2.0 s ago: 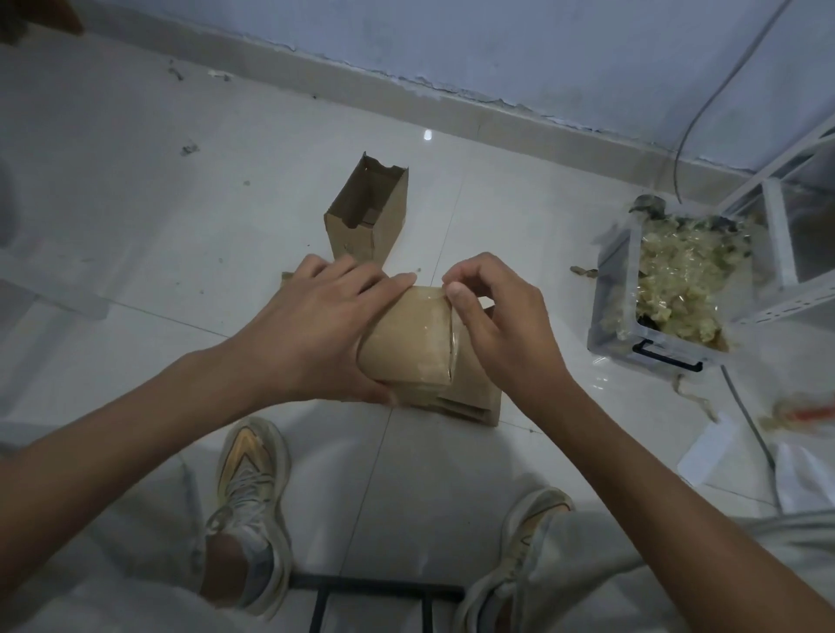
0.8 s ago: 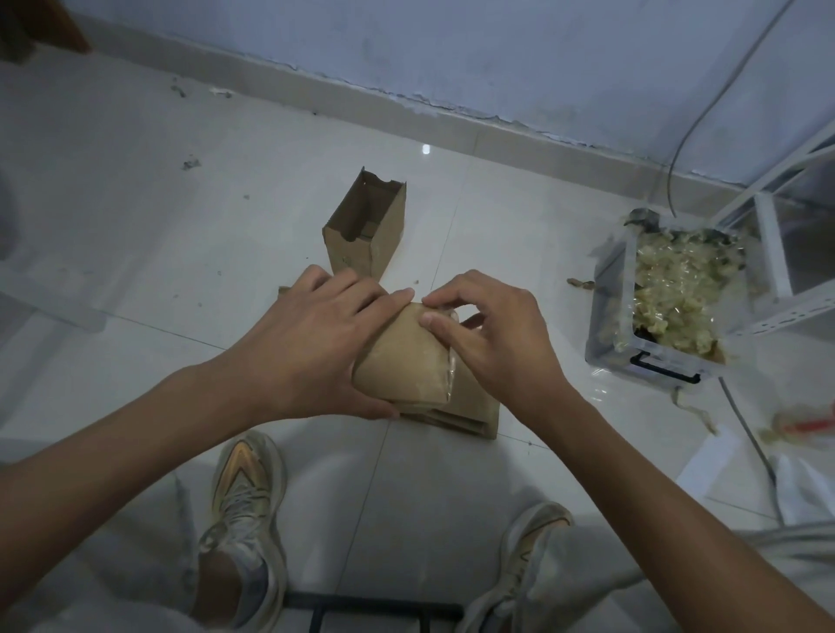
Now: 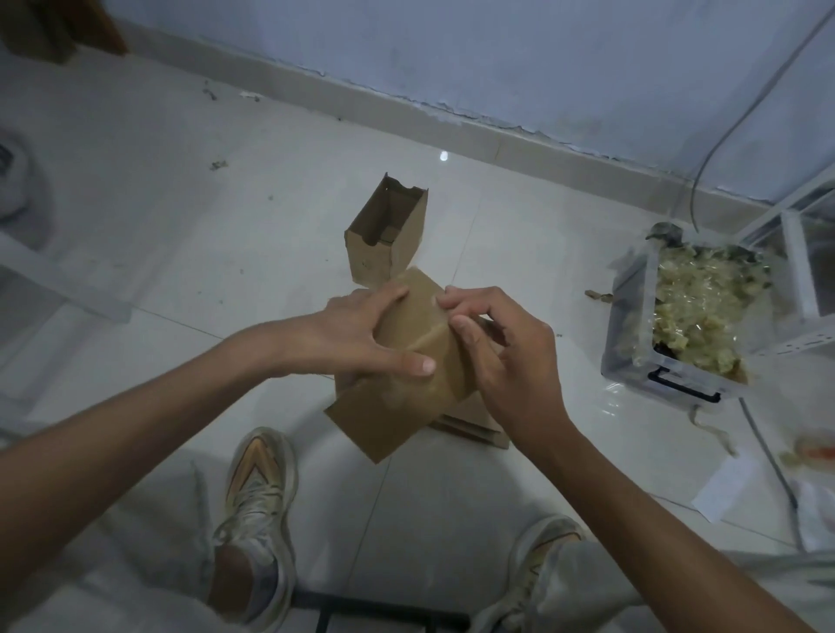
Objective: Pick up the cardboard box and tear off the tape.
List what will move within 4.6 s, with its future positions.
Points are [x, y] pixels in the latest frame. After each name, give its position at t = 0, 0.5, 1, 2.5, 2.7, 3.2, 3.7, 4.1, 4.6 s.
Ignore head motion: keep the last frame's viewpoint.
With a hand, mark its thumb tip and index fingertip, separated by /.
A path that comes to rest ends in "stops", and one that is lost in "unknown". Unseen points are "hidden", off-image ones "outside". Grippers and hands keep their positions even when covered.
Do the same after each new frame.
taped brown cardboard box: [398, 369] [387, 401] [385, 379] [354, 357] [357, 359] [368, 369] [385, 363] [408, 382] [408, 376]
strip of clear packing tape: hidden hidden [449, 318] [446, 327] [446, 331] [437, 331] [455, 325] [456, 329] [473, 329]
left hand: [435, 365]/[412, 286] [438, 346]/[421, 280] [435, 357]/[410, 296] [453, 354]/[409, 306] [450, 359]/[430, 301] [436, 376]/[418, 307] [446, 401]/[439, 316] [454, 393]/[436, 315] [462, 385]/[445, 305]
right hand: [460, 315]/[451, 313] [464, 319]/[449, 318] [475, 311]/[462, 311] [476, 322]/[459, 324] [472, 327]/[461, 331] [468, 323]/[456, 335] [488, 326]/[471, 334] [487, 316]/[466, 319] [504, 322]/[485, 326]

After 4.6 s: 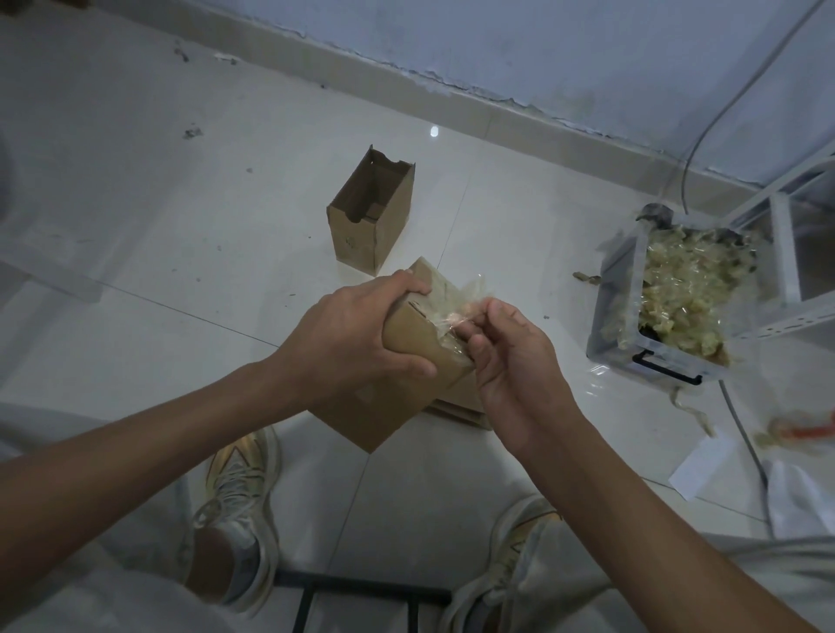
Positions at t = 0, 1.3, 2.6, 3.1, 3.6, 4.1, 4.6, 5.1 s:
taped brown cardboard box: [389, 359] [386, 341] [374, 313] [373, 237] [377, 240] [359, 224] [368, 221] [355, 215]
strip of clear packing tape: [457, 311] [450, 301] [460, 294] [486, 232] [458, 228] [468, 231] [480, 222] [466, 227]
left hand: [444, 369]/[428, 286] [431, 359]/[429, 277] [449, 306]/[444, 218] [430, 313]/[450, 167] [423, 303]/[450, 164] [411, 301]/[433, 160] [417, 293]/[445, 142] [408, 296]/[429, 147]
right hand: [489, 304]/[470, 307] [440, 311]/[449, 286] [458, 275]/[467, 282] [462, 224]/[459, 209] [468, 219]/[464, 224] [449, 235]/[448, 227] [489, 213]/[480, 202] [444, 227]/[438, 223]

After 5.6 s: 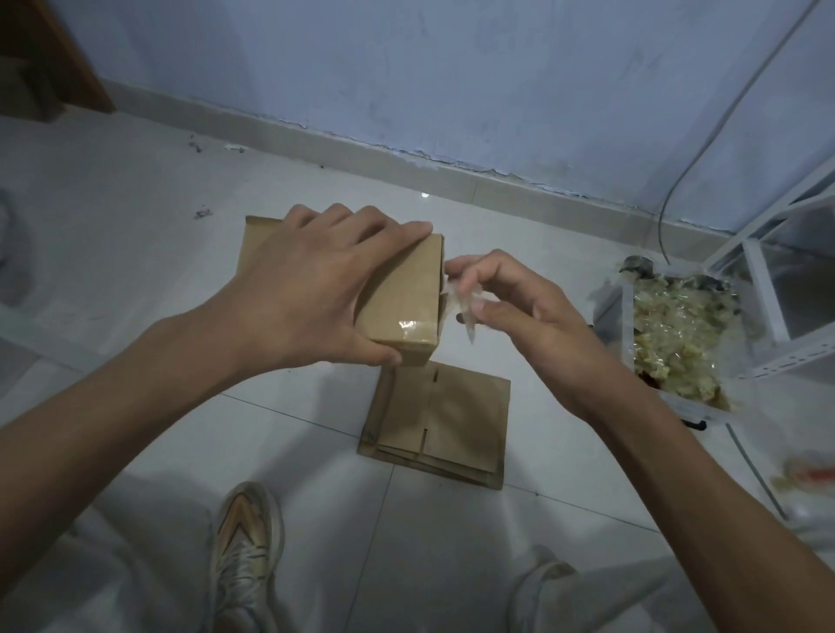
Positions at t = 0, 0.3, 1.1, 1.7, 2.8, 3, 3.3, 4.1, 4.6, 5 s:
taped brown cardboard box: [359, 287] [367, 308] [364, 296] [389, 310] [358, 309] [339, 294] [340, 285] [351, 314] [379, 436] [370, 422]
strip of clear packing tape: [463, 307] [465, 286] [456, 323] [459, 300] [445, 329] [444, 299] [436, 307] [429, 322] [434, 345] [433, 317]
left hand: [404, 359]/[419, 222] [419, 351]/[414, 222] [419, 364]/[415, 225] [435, 344]/[405, 210] [420, 365]/[411, 233] [409, 343]/[388, 220] [402, 337]/[392, 213] [423, 343]/[395, 221] [416, 383]/[428, 307] [419, 346]/[415, 309]
right hand: [471, 300]/[460, 298] [446, 287]/[466, 283] [458, 313]/[466, 295] [465, 290]/[452, 292] [454, 333]/[457, 346] [447, 318]/[443, 286] [443, 316]/[440, 318] [435, 320]/[434, 325] [447, 336]/[453, 345] [442, 314]/[417, 279]

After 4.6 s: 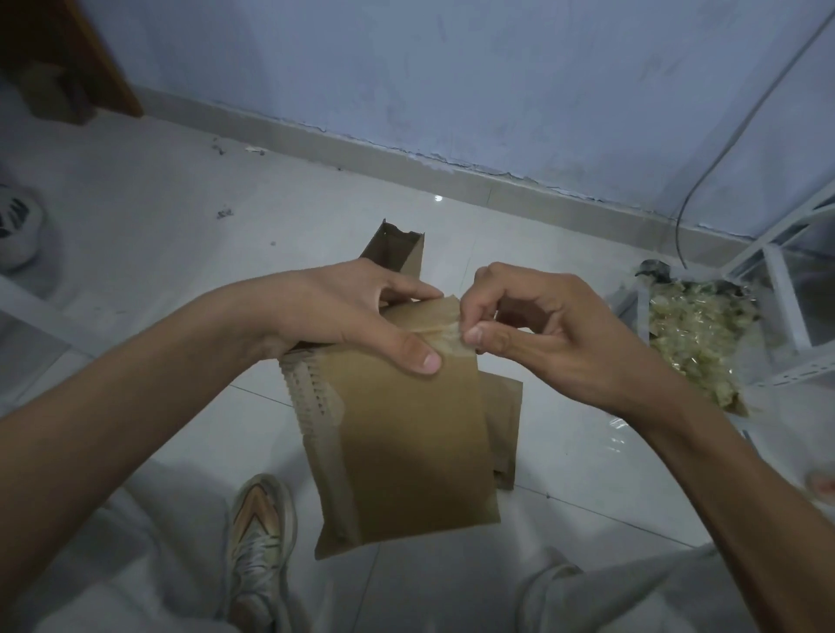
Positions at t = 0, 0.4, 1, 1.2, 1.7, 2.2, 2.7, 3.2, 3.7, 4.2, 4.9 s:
taped brown cardboard box: [398, 424] [388, 412] [366, 366] [388, 347] [418, 333] [393, 326] [416, 307] [432, 276] [419, 267] [419, 274] [437, 284]
strip of clear packing tape: [454, 337] [452, 310] [445, 285] [450, 256] [461, 237] [460, 253] [467, 250] [487, 252] [482, 279] [478, 284] [469, 282]
left hand: [436, 372]/[447, 302] [438, 338]/[433, 304] [418, 300]/[424, 305] [433, 275]/[423, 282] [458, 279]/[422, 253] [412, 305]/[432, 242] [406, 324]/[439, 226] [419, 329]/[443, 207] [422, 336]/[451, 218] [425, 337]/[453, 221] [436, 343]/[472, 215]
right hand: [467, 328]/[472, 337] [461, 308]/[437, 273] [463, 281]/[464, 286] [463, 258]/[452, 245] [454, 247]/[462, 262] [467, 255]/[491, 267] [505, 253]/[474, 237] [498, 257]/[499, 264] [505, 279]/[484, 262] [487, 285]/[495, 292] [475, 283]/[483, 269]

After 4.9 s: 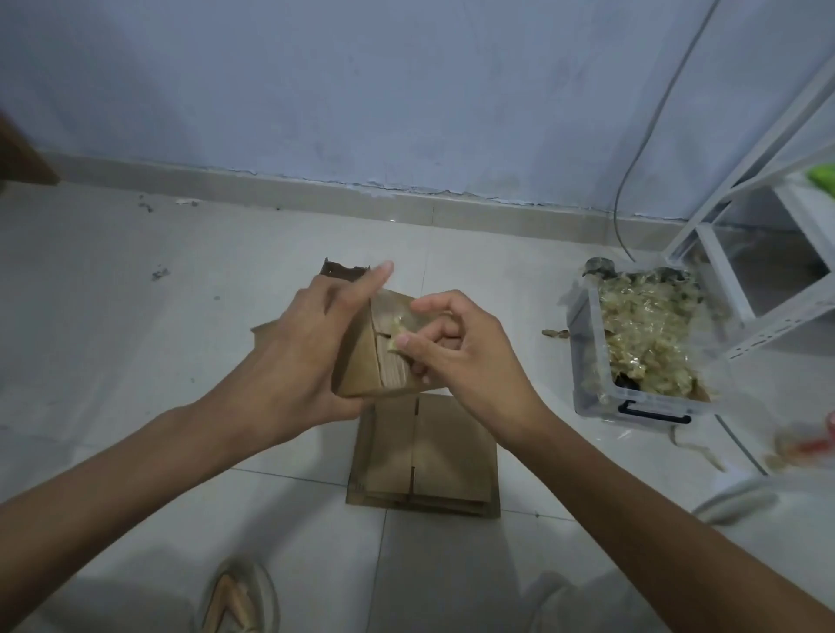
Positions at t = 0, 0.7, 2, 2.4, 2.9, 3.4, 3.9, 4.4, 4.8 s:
taped brown cardboard box: [363, 346] [359, 355] [348, 363] [338, 358] [333, 368] [350, 364] [352, 365] [372, 373] [374, 371]
strip of clear packing tape: [398, 335] [419, 332] [416, 360] [406, 347] [400, 365] [403, 360] [419, 361] [426, 355] [424, 366]
left hand: [375, 405]/[385, 269] [390, 406]/[400, 331] [409, 403]/[382, 348] [402, 395]/[374, 341] [400, 408]/[374, 358] [404, 409]/[376, 355] [402, 410]/[371, 350] [378, 424]/[377, 348] [376, 420]/[382, 354]
right hand: [404, 336]/[411, 319] [422, 326]/[420, 337] [418, 348]/[413, 355] [421, 332]/[412, 348] [402, 355]/[407, 369] [395, 365]/[415, 367] [425, 340]/[427, 377] [427, 333]/[427, 371] [434, 339]/[452, 356]

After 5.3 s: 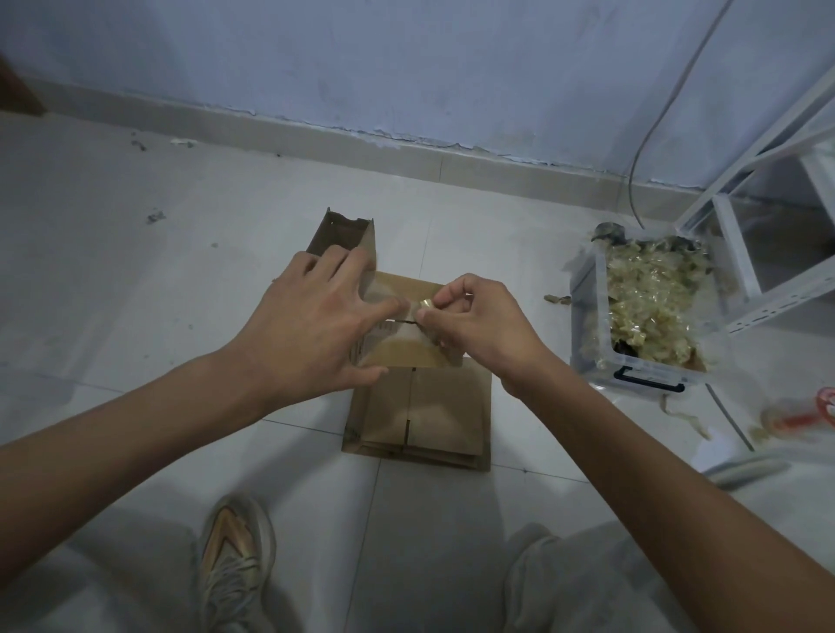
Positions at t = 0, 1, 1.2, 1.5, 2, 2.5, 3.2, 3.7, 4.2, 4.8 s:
taped brown cardboard box: [376, 321] [365, 314] [360, 311] [366, 310] [364, 316] [356, 358] [336, 339] [336, 350] [338, 347] [341, 363]
strip of clear packing tape: [425, 311] [424, 321] [430, 308] [429, 302] [423, 320] [407, 336] [405, 334] [414, 332] [423, 320] [429, 311]
left hand: [380, 369]/[387, 303] [369, 361]/[371, 291] [367, 361]/[372, 288] [373, 359]/[373, 288] [373, 361]/[366, 295] [387, 389]/[383, 312] [412, 381]/[385, 295] [405, 397]/[380, 304] [415, 388]/[377, 285] [421, 399]/[378, 302]
right hand: [418, 308]/[435, 306] [431, 322]/[426, 331] [443, 303]/[448, 311] [419, 305]/[441, 304] [431, 309]/[426, 316] [412, 327]/[404, 332] [396, 330]/[415, 315] [411, 335]/[430, 360] [430, 310]/[440, 318] [436, 301]/[442, 330]

